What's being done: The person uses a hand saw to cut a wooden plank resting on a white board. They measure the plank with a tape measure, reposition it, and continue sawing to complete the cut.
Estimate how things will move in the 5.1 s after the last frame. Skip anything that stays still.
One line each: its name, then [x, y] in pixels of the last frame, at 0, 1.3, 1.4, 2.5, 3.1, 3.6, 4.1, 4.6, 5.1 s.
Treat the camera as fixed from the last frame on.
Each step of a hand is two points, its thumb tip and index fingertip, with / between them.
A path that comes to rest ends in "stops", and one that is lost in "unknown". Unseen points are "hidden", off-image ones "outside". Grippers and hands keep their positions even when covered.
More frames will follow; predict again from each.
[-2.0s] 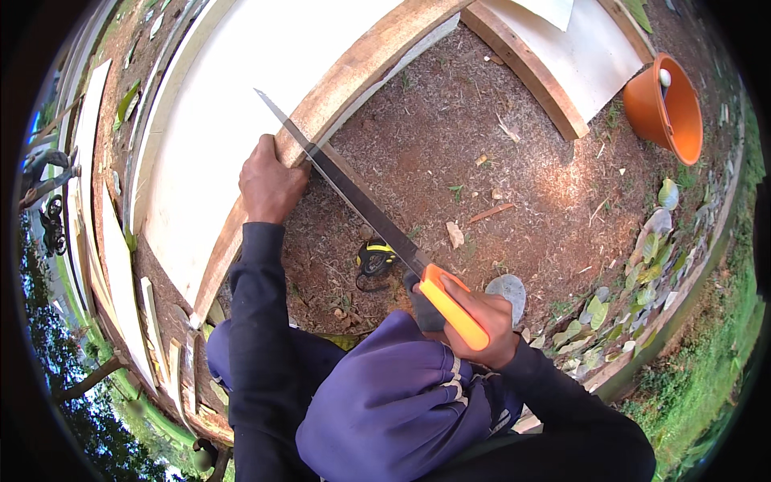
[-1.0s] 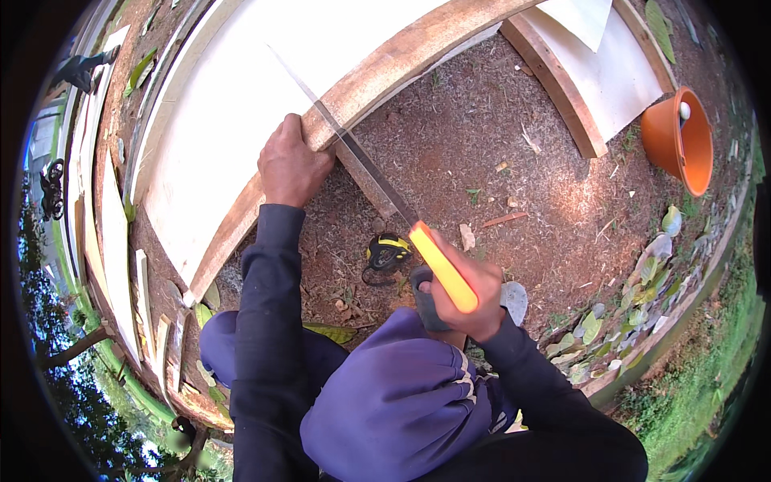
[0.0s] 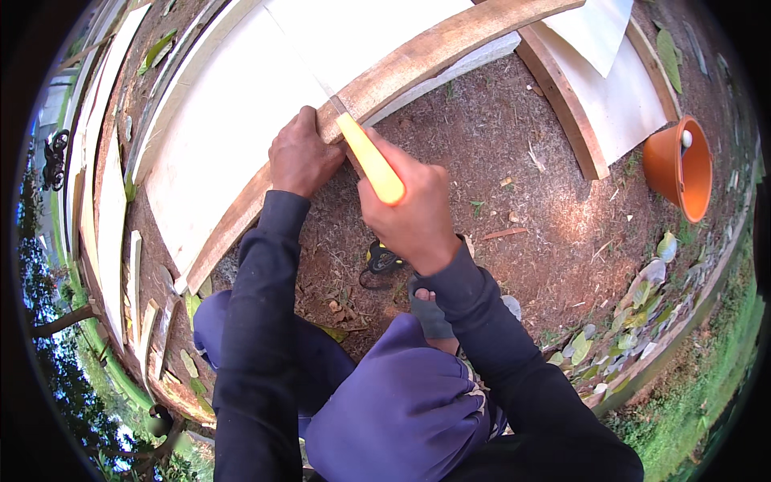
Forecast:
hand saw with orange handle: [341, 110] [346, 117] [356, 141] [407, 211] [353, 114] [380, 178] [406, 216] [412, 218] [381, 166]
left hand: [336, 140]/[311, 134] [330, 155]/[311, 143] [331, 160]/[312, 148] [326, 151]/[312, 139] [331, 135]/[317, 124] [325, 143]/[311, 130] stops
right hand: [384, 203]/[379, 154] [391, 218]/[390, 167] [389, 218]/[391, 166] [446, 290]/[442, 246] [389, 199]/[387, 140] [414, 239]/[404, 197] [448, 294]/[439, 249] [441, 285]/[436, 241] [409, 233]/[407, 185]

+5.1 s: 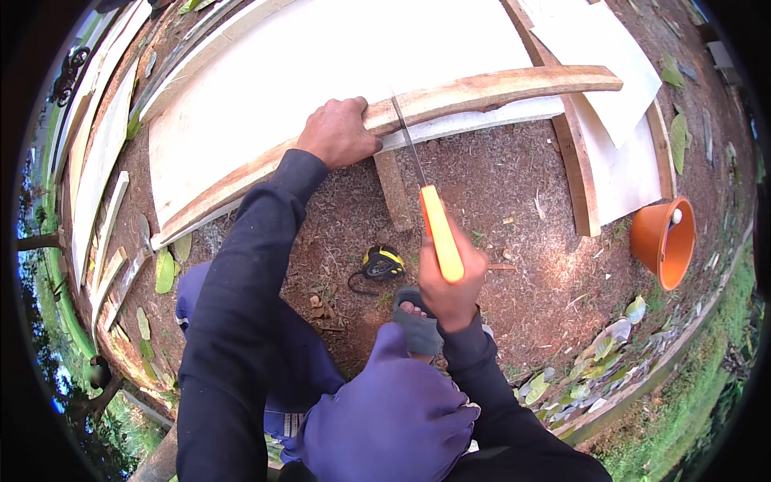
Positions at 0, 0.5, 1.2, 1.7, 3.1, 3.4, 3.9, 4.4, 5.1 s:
hand saw with orange handle: [422, 175] [405, 114] [430, 228] [426, 199] [423, 210] [424, 241] [420, 226] [408, 134] [411, 232]
wooden plank with bark edge: [395, 112] [395, 110] [396, 118] [399, 115] [409, 128] [404, 126] [393, 120] [402, 114] [389, 114]
left hand: [368, 140]/[355, 125] [374, 137]/[360, 121] [366, 140]/[355, 124] [373, 143]/[361, 125] [382, 154]/[362, 139] [376, 149]/[352, 136] [368, 145]/[346, 128] [374, 140]/[352, 124] [365, 142]/[341, 126]
right hand: [428, 245]/[441, 200] [410, 181]/[423, 133] [440, 310]/[451, 270] [434, 274]/[447, 235] [423, 305]/[449, 250] [425, 350]/[450, 308] [414, 331]/[447, 287] [383, 219]/[422, 170] [416, 322]/[439, 285]

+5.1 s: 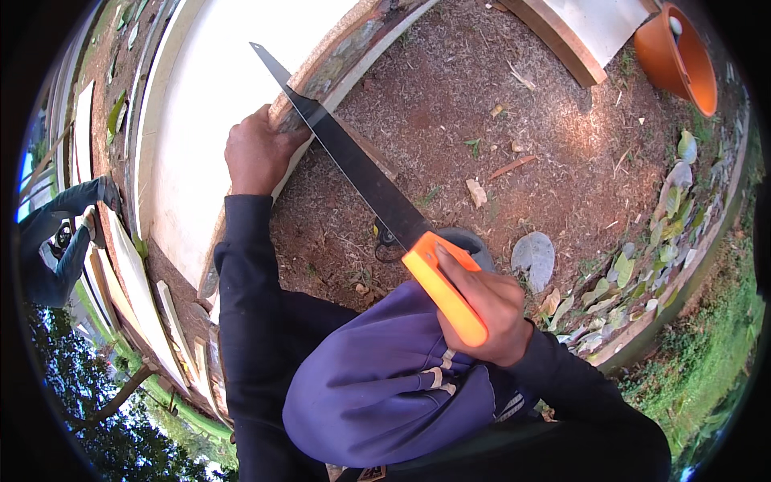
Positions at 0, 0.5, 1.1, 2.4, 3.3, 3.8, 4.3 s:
hand saw with orange handle: [376, 195] [318, 119] [364, 172] [393, 188] [373, 163] [380, 141] [364, 127]
wooden plank with bark edge: [308, 89] [315, 81] [307, 90] [310, 94] [308, 90] [329, 82] [323, 82]
left hand: [304, 129]/[275, 132] [302, 122]/[277, 121] [304, 129]/[276, 128] [305, 119]/[273, 126] [311, 124]/[280, 126] [325, 117]/[298, 117] [324, 112]/[286, 113]
right hand: [435, 283]/[432, 237] [357, 206]/[356, 140] [428, 264]/[424, 213] [452, 269]/[452, 231] [422, 238]/[420, 188] [422, 206]/[407, 156] [410, 197]/[400, 151]

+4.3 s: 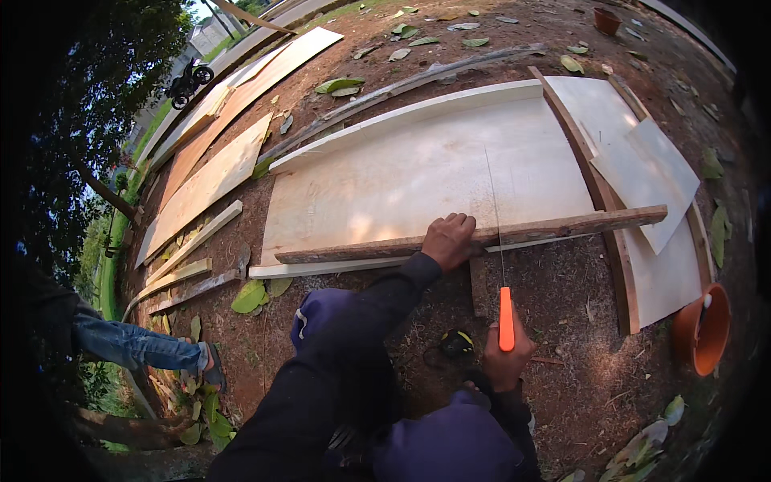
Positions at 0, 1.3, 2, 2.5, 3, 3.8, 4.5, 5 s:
hand saw with orange handle: [504, 275] [502, 272] [507, 283] [504, 255] [505, 297] [503, 295] [496, 308] [493, 256]
wooden plank with bark edge: [496, 235] [491, 231] [492, 229] [494, 226] [488, 230] [489, 231] [481, 230] [480, 225]
right hand: [494, 326]/[508, 300] [502, 318]/[515, 286] [505, 350]/[519, 314] [505, 315]/[517, 278] [505, 360]/[517, 329] [501, 361]/[516, 324] [493, 377]/[510, 349] [486, 310]/[506, 276]

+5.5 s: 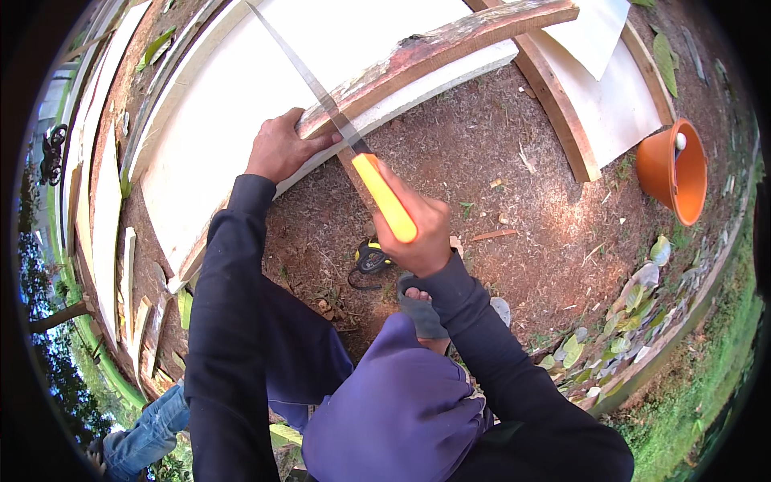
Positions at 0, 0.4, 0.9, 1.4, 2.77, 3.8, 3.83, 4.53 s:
hand saw with orange handle: [351, 136] [358, 146] [392, 202] [374, 194] [537, 195] [521, 225] stops
wooden plank with bark edge: [333, 107] [331, 111] [337, 109] [356, 123] [302, 149] [303, 174] [301, 172] [301, 163]
left hand: [339, 140]/[303, 130] [336, 136]/[307, 136] [344, 138]/[301, 132] [356, 159]/[314, 145] [243, 237]/[209, 204] [276, 204]/[264, 156] [274, 203]/[262, 156] [264, 157]/[260, 163]
right hand: [377, 215]/[382, 164] [390, 226]/[394, 179] [430, 282]/[432, 231] [406, 257]/[407, 211] [486, 239]/[499, 218] [572, 159]/[556, 170] [571, 154]/[557, 166] [582, 143]/[565, 161]

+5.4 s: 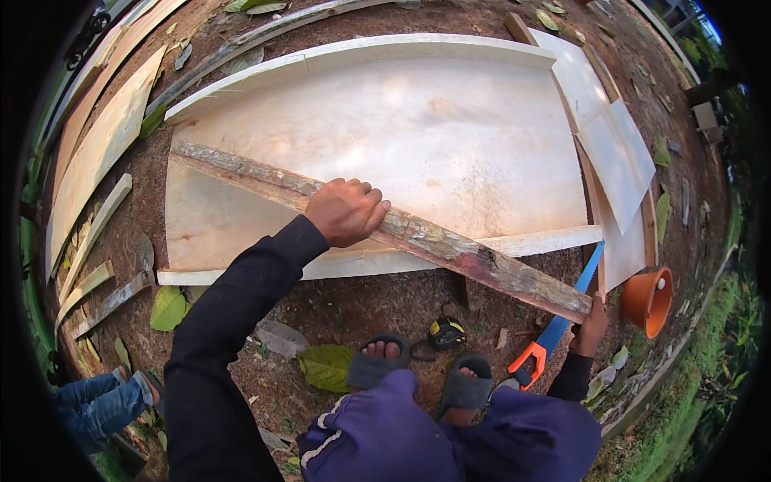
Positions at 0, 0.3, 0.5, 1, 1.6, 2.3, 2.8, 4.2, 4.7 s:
wooden plank with bark edge: [407, 230] [400, 211] [398, 250] [399, 333] [503, 307] [441, 272] [460, 263] [611, 159] [603, 134]
short wooden plank piece: hidden hidden hidden hidden [281, 338] [298, 365] stops
left hand: [390, 200]/[370, 202] [371, 188]/[354, 190] [367, 234]/[348, 235] [369, 327]/[356, 331] [339, 296]/[330, 298] [402, 284]/[378, 235] [452, 250]/[439, 219] [437, 306]/[441, 295] [476, 232]/[476, 207]
right hand: [601, 297]/[588, 302] [631, 300]/[616, 298] [600, 287]/[590, 292] [580, 263]/[573, 273] [615, 308]/[601, 314] [528, 325]/[514, 326] [469, 368]/[483, 346] [630, 231]/[642, 236] [636, 224]/[640, 216]

